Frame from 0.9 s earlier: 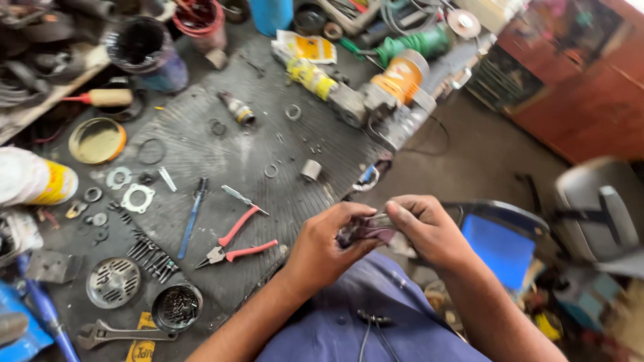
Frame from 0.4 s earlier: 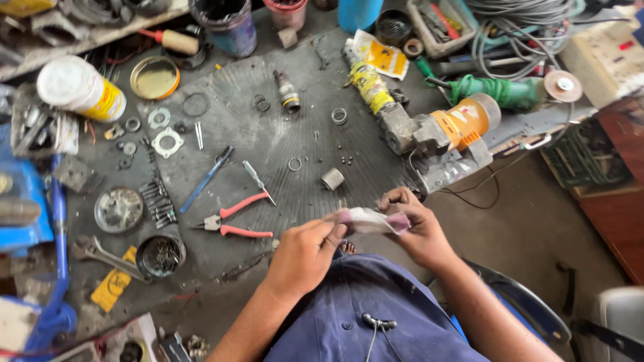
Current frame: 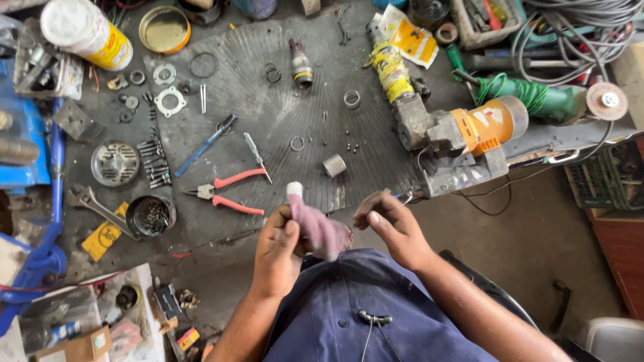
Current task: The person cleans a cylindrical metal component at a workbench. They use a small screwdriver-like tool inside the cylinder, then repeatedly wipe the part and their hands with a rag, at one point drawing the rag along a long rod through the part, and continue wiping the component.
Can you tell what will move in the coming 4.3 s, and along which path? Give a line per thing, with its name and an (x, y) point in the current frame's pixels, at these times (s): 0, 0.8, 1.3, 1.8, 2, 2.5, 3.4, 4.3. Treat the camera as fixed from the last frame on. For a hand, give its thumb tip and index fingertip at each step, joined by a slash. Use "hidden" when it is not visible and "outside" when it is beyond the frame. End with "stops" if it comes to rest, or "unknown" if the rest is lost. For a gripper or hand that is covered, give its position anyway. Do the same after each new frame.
pink and white rag: (318, 227) (310, 268) (271, 230) (358, 239) (361, 236) (307, 224) (350, 211) (296, 247)
hollow metal cylinder: (334, 165) (334, 165) (352, 184) (367, 225) (376, 225) (374, 228) (373, 220) (313, 223)
left hand: (294, 226)/(309, 227) (319, 252)/(334, 256) (242, 217)/(265, 217) (358, 253)/(358, 245) (365, 250)/(362, 244) (292, 221)/(304, 214) (343, 229)/(343, 218) (305, 221)/(314, 227)
right hand: (372, 215)/(361, 215) (374, 232)/(366, 211) (352, 204)/(347, 171) (377, 224)/(355, 229) (381, 233)/(367, 218) (374, 250)/(372, 211) (364, 238)/(369, 202) (306, 240)/(309, 205)

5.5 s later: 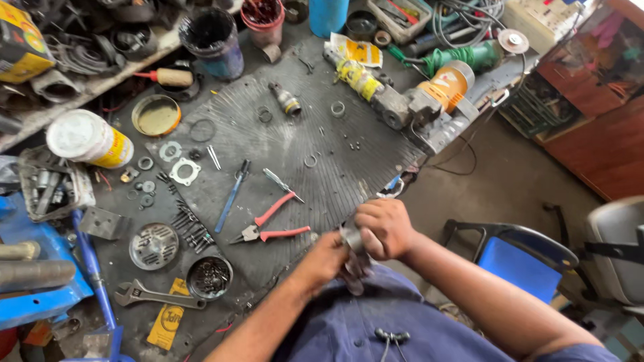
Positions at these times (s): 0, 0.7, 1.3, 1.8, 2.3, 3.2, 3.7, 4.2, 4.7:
pink and white rag: (354, 266) (358, 205) (369, 184) (357, 153) (399, 172) (365, 169) (379, 178) (402, 195) (381, 185)
hollow metal cylinder: (353, 238) (368, 215) (385, 177) (399, 168) (401, 175) (408, 165) (407, 165) (413, 177) (397, 179)
left hand: (355, 243)/(363, 254) (364, 203)/(362, 203) (383, 186)/(377, 190) (359, 167)/(357, 159) (399, 186)/(398, 175) (370, 178)/(371, 166) (384, 180)/(386, 180) (409, 178)/(413, 191) (389, 187)/(391, 193)
right hand: (353, 229)/(361, 223) (356, 197)/(356, 201) (378, 175)/(379, 174) (391, 150)/(404, 177) (397, 155)/(388, 178) (396, 181)/(402, 147) (402, 181)/(403, 151) (416, 182)/(410, 163) (399, 177)/(398, 173)

